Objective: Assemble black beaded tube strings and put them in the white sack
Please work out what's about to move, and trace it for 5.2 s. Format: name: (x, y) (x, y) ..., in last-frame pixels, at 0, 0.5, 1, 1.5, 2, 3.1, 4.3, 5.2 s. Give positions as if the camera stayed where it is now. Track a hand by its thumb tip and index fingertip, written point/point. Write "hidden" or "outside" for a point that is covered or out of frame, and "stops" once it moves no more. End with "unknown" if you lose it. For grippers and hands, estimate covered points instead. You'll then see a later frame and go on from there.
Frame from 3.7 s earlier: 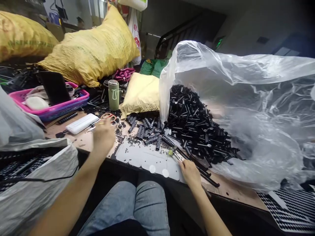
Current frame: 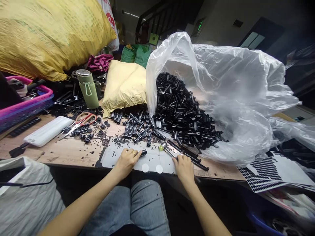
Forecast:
small hammer with yellow-green head: (175, 159) (160, 153) (160, 151) (173, 157) (179, 161) stops
black beaded strip: (138, 155) (137, 156) (101, 147) hidden hidden hidden hidden hidden
black plastic channel strip: (141, 153) (139, 155) (103, 146) hidden hidden hidden hidden hidden
black beaded strip: hidden hidden hidden (120, 122) (119, 129) (84, 146) (101, 144) (91, 141)
left hand: (135, 157)/(143, 153) (143, 162)/(145, 151) (98, 155)/(108, 141) (121, 125)/(124, 125) (119, 130)/(120, 130) (89, 144)/(91, 142) (105, 143)/(106, 137) (95, 139)/(96, 132)
right hand: (171, 157)/(173, 156) (159, 161)/(157, 164) (162, 156)/(161, 161) (174, 158)/(177, 159) (152, 141)/(151, 140) (101, 133)/(101, 133) (107, 141)/(105, 138) (97, 130)/(98, 132)

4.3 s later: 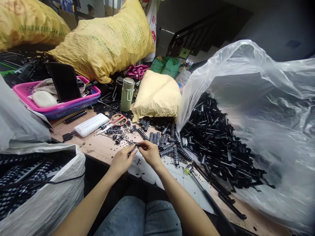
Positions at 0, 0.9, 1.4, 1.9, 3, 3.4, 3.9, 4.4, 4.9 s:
black beaded strip: (132, 150) (125, 145) (127, 148) (120, 145) (140, 152) (137, 150) (121, 145) (145, 153) (157, 155)
left hand: (136, 150)/(136, 143) (129, 144)/(130, 137) (131, 148)/(132, 140) (125, 143)/(125, 139) (143, 153)/(144, 144) (139, 151)/(140, 144) (126, 142)/(127, 138) (149, 154)/(149, 146) (161, 157)/(160, 149)
right hand: (138, 148)/(136, 145) (132, 136)/(131, 137) (134, 140)/(133, 141) (136, 131)/(133, 133) (145, 147)/(145, 147) (135, 127)/(133, 127) (133, 129)/(132, 126) (153, 151)/(149, 147) (200, 153)/(194, 152)

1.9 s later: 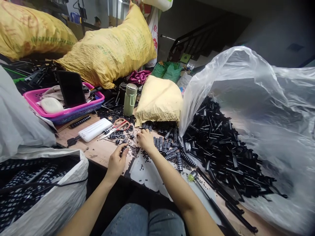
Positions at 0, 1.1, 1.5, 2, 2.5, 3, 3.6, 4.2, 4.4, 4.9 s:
black beaded strip: (123, 151) (143, 158) (140, 155) (124, 150) (148, 159) (160, 161) (164, 165) (169, 169) (167, 178) (169, 181)
black plastic channel strip: hidden hidden hidden hidden hidden (198, 156) (182, 165) (178, 177) (171, 180) (171, 180)
left hand: (128, 149)/(128, 144) (146, 158)/(147, 149) (142, 157)/(143, 149) (130, 148)/(130, 143) (152, 160)/(152, 151) (164, 163)/(163, 154) unknown
right hand: (139, 136)/(136, 137) (148, 153)/(148, 153) (138, 132)/(135, 131) (136, 134)/(134, 131) (156, 156)/(152, 153) (204, 159)/(198, 158) (176, 181)/(185, 155) (172, 197)/(178, 159) (167, 205)/(178, 163) (162, 190)/(174, 166)

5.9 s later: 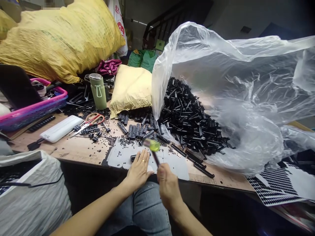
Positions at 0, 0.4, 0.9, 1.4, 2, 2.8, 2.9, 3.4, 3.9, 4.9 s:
small hammer with yellow-green head: (158, 163) (163, 161) (180, 165) (185, 164) (185, 164) (185, 164) (185, 164) (185, 164) (177, 159) (179, 161)
black beaded strip: (137, 158) (129, 148) hidden hidden hidden hidden hidden hidden hidden hidden
black plastic channel strip: (138, 157) (131, 147) hidden hidden hidden hidden hidden hidden hidden hidden
black beaded strip: (123, 128) (123, 128) (121, 129) (124, 129) (141, 148) (137, 159) (138, 161) (141, 153) (143, 156) (8, 155)
black plastic channel strip: hidden hidden hidden (158, 120) (145, 145) (140, 158) (141, 159) (144, 151) (146, 155) (5, 157)
left hand: (149, 169)/(150, 154) (122, 155)/(129, 145) (121, 131)/(127, 130) (131, 129)/(131, 131) (144, 147)/(145, 144) (144, 143)/(146, 144) (145, 143)/(147, 146) (146, 153)/(147, 146) (139, 158)/(146, 154) (58, 149)/(55, 134)
right hand: (158, 169)/(156, 176) (167, 162)/(166, 170) (180, 156)/(180, 157) (154, 121)/(155, 120) (150, 136)/(143, 141) (135, 178)/(143, 140) (136, 177)/(143, 141) (138, 167)/(145, 143) (178, 163)/(176, 168) (179, 160)/(177, 165)

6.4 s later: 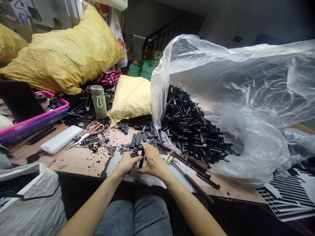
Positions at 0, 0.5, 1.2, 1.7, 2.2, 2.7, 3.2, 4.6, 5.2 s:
small hammer with yellow-green head: (189, 178) (189, 178) (189, 178) (189, 178) (189, 178) (189, 178) (181, 175) (182, 169) (186, 175)
black beaded strip: (135, 153) (127, 165) (129, 161) (133, 166) (136, 170) (141, 168) (143, 167) hidden hidden
black plastic channel strip: (142, 159) (155, 171) (154, 173) (142, 170) (139, 169) (143, 167) (145, 166) hidden hidden
left hand: (143, 155)/(139, 157) (127, 169)/(128, 161) (128, 145)/(128, 147) (138, 149)/(141, 146) (142, 150)/(143, 156) (146, 160)/(148, 158) (139, 169)/(147, 164) (111, 137)/(108, 135) (112, 136)/(113, 139)
right hand: (138, 173)/(141, 141) (148, 179)/(159, 157) (148, 186)/(158, 158) (136, 194)/(145, 152) (135, 188)/(141, 151) (137, 179)/(145, 154) (185, 178)/(186, 182) (183, 173)/(186, 175) (159, 140)/(158, 141)

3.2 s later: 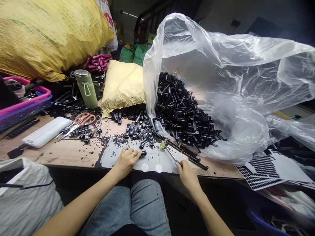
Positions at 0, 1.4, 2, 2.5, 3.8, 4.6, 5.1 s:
black beaded strip: hidden hidden (111, 121) (105, 142) (99, 143) (128, 140) (134, 145)
left hand: (135, 158)/(142, 152) (103, 127)/(100, 125) (105, 127)/(106, 130) (112, 143)/(113, 141) (103, 142)/(104, 136) (130, 142)/(130, 135) (141, 147)/(140, 143)
right hand: (178, 163)/(179, 167) (177, 159)/(180, 160) (154, 129)/(153, 130) (106, 127)/(104, 127) (103, 139)/(104, 136) (139, 137)/(134, 132) (150, 141)/(147, 142)

